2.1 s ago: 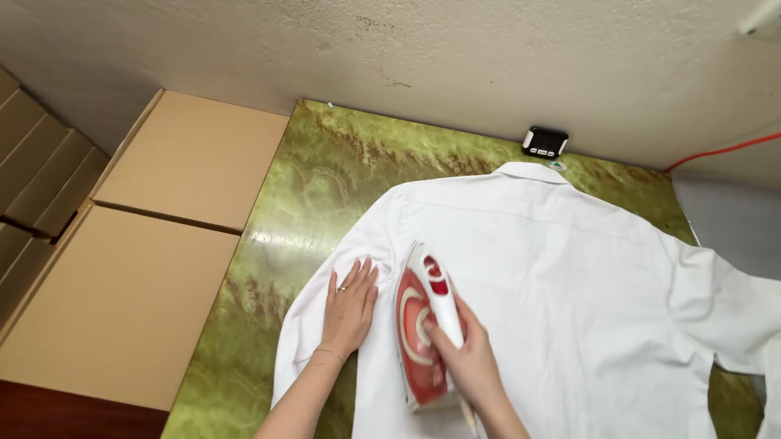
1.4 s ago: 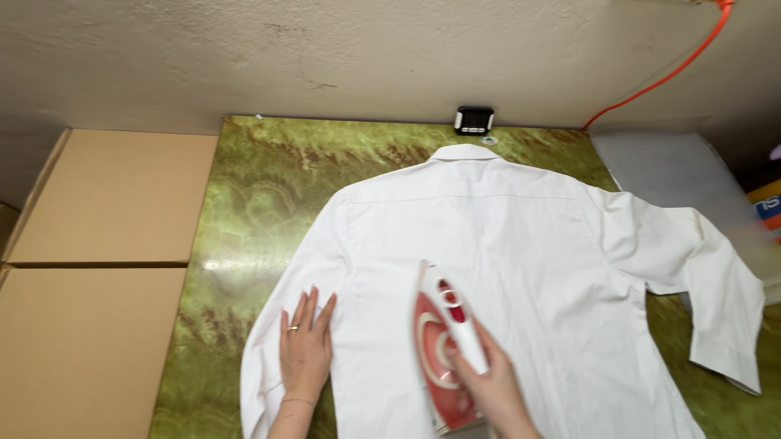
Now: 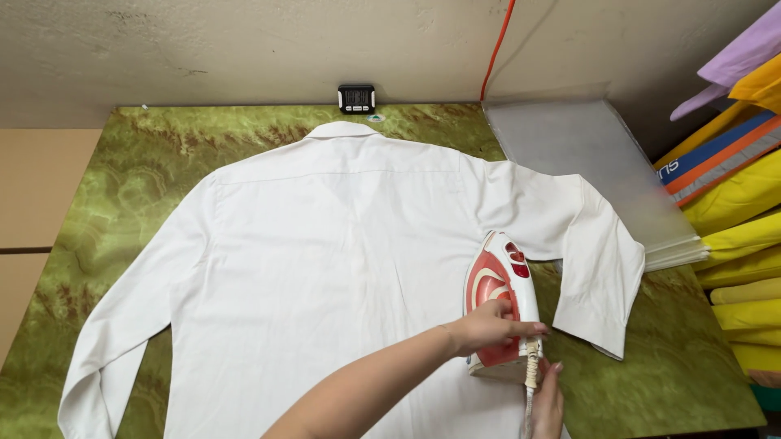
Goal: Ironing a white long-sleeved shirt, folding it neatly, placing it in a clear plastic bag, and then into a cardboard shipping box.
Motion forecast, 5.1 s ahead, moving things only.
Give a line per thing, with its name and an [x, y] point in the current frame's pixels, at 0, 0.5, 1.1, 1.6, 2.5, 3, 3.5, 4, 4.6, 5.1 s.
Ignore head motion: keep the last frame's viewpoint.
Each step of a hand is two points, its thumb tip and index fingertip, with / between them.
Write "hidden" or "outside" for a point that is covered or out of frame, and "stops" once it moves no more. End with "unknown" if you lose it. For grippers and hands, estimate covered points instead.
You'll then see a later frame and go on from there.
red and white steam iron: [503, 302] [409, 307] [158, 366] [177, 363] outside outside outside outside outside outside
left hand: [544, 329]/[545, 333] [447, 327]/[445, 321] [191, 377]/[212, 363] [154, 380]/[165, 355] [184, 390]/[183, 360] [182, 387]/[182, 357] [269, 371]/[275, 339] outside outside outside
right hand: [560, 364]/[537, 357] [532, 352]/[518, 346] [520, 340]/[530, 338] [253, 343]/[274, 313] outside/[293, 404] [502, 436]/[507, 418] [576, 432]/[572, 416] outside/[575, 420] [562, 421]/[548, 413] [543, 419]/[563, 418]

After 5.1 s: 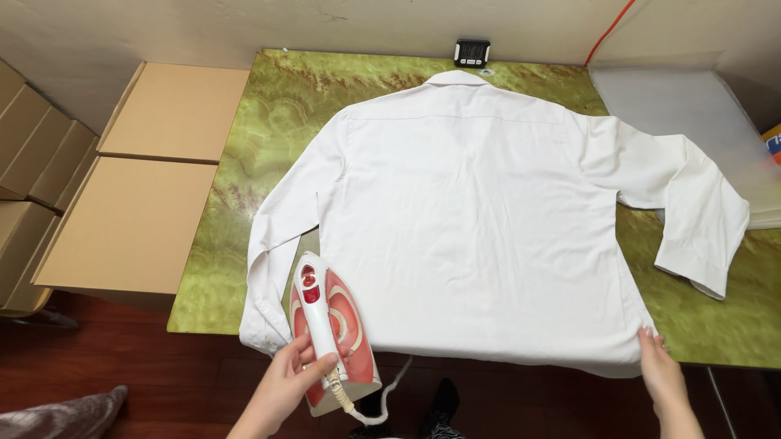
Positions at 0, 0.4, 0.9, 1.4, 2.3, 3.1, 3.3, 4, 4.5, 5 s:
red and white steam iron: [327, 329] [402, 298] [735, 336] outside [779, 290] hidden hidden outside [742, 282] [387, 250]
white long-sleeved shirt: [466, 213] [466, 213] [466, 213] [466, 213] [472, 194] [460, 136] [467, 175] stops
left hand: [337, 356]/[340, 336] [420, 349]/[420, 325] [669, 385]/[681, 371] [513, 309]/[500, 270] [396, 235]/[369, 215] [392, 129]/[371, 118] [392, 135]/[369, 120] [510, 268]/[495, 238] [467, 244]/[458, 226] [325, 279]/[313, 262]
right hand: [646, 327]/[657, 337] [553, 337]/[536, 326] [711, 357]/[702, 340] [769, 342]/outside [534, 244]/[541, 221] [524, 139]/[536, 119] [527, 167]/[533, 145] [750, 340]/[778, 351] [730, 304]/[732, 316] [380, 255]/[386, 259]

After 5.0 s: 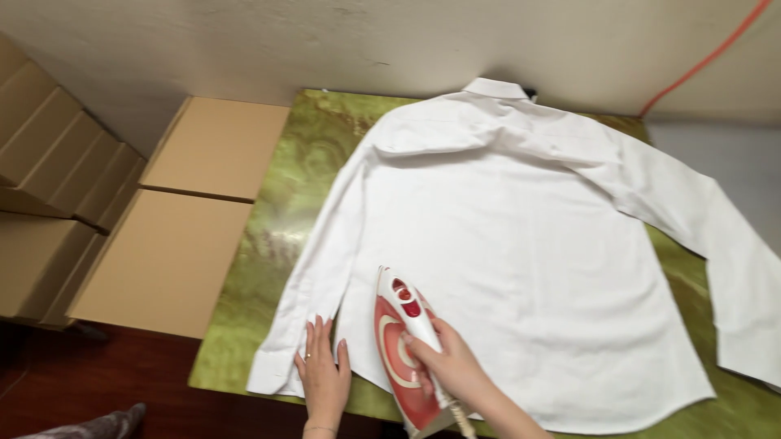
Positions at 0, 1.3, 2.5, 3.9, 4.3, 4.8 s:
red and white steam iron: [412, 349] [673, 361] [620, 374] [612, 369] outside outside
left hand: [342, 343]/[331, 320] [332, 368]/[340, 316] [664, 424]/[641, 404] outside/[621, 423] outside/[760, 436] [636, 307]/[625, 277]
right hand: [403, 337]/[410, 338] [676, 355]/[685, 371] [707, 388]/[697, 376] [643, 392]/[601, 377] outside outside

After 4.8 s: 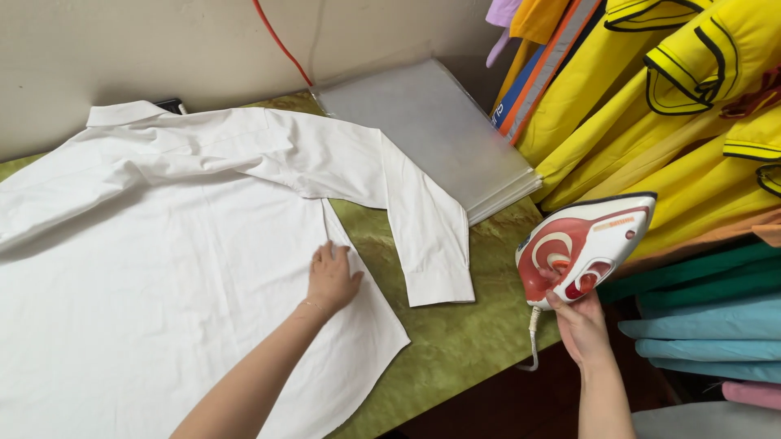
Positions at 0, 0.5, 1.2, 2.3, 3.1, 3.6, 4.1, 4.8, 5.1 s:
red and white steam iron: [580, 248] [581, 278] [581, 278] [581, 278] [549, 324] [191, 247] [209, 234] [428, 360] [440, 367]
white long-sleeved shirt: [165, 268] [147, 280] outside outside outside stops
left hand: [361, 273]/[346, 249] [296, 252]/[276, 232] [92, 330]/[71, 329] [162, 229]/[151, 206] [164, 249]/[153, 230] [155, 239]/[149, 214] [150, 237]/[146, 213] [154, 236]/[153, 214] [209, 233]/[207, 205]
right hand: [549, 292]/[558, 263] [548, 329]/[553, 336] [422, 336]/[419, 315] [464, 351]/[482, 328] [572, 303]/[573, 299] [187, 227]/[208, 237] [203, 208]/[227, 210] [456, 337]/[453, 357] [465, 345]/[467, 359]

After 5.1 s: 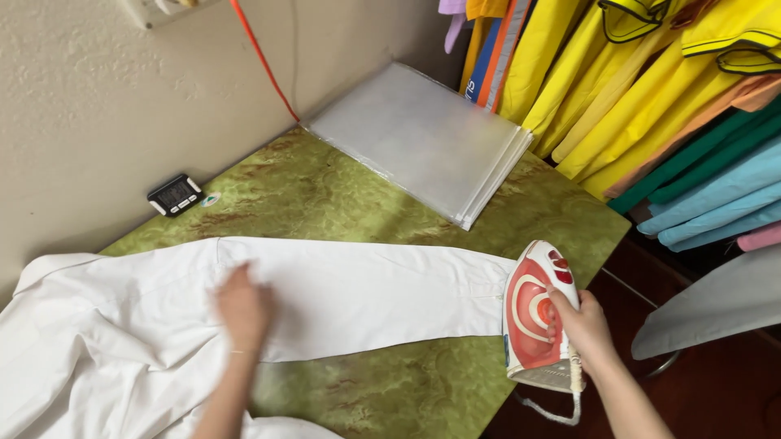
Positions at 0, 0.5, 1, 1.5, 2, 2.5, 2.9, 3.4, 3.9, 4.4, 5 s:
red and white steam iron: [541, 313] [564, 293] [510, 297] [310, 331] [328, 327] [595, 182] [600, 173] [597, 212] [554, 206] hidden hidden
white long-sleeved shirt: [79, 366] [79, 366] [79, 366] [79, 366] [79, 366] [79, 366] [79, 366] [79, 366] outside outside [197, 418]
left hand: [261, 289]/[249, 264] [584, 345]/[572, 334] [527, 337]/[513, 323] [303, 348]/[305, 334] [329, 331]/[323, 331] [598, 263]/[577, 231] [577, 251]/[576, 221] [502, 262]/[502, 250] outside outside outside
right hand: [549, 288]/[553, 300] [605, 281]/[578, 279] [557, 296]/[547, 287] [546, 296]/[541, 289] [534, 296]/[540, 285] [569, 222]/[561, 209] [581, 240]/[576, 216] [577, 257]/[587, 239] [439, 296]/[451, 257] [285, 405]/[247, 412] outside

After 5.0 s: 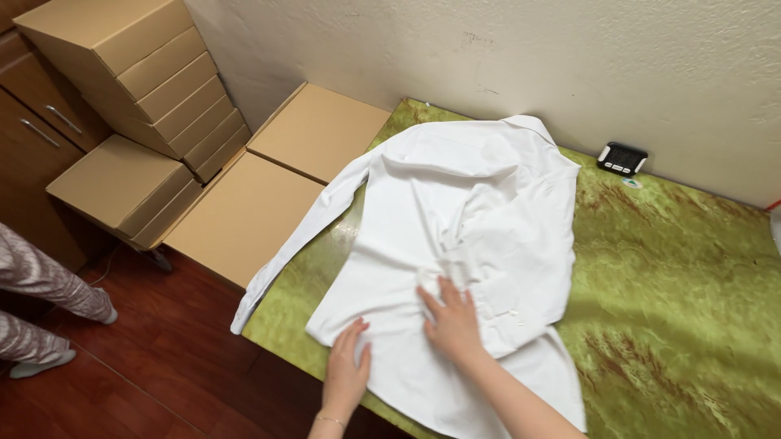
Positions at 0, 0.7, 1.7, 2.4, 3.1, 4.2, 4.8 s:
white long-sleeved shirt: [458, 256] [667, 302] [706, 280] [719, 300] [707, 279] [729, 351] [729, 351]
left hand: [368, 345]/[369, 325] [363, 304]/[344, 279] [370, 328]/[319, 313] [341, 223]/[353, 220] [291, 363]/[284, 365] [547, 396]/[554, 357] [551, 413]/[567, 389]
right hand: [426, 323]/[419, 288] [699, 374]/[701, 347] [627, 286]/[644, 274] [617, 299]/[606, 274] [606, 259]/[598, 244] outside outside

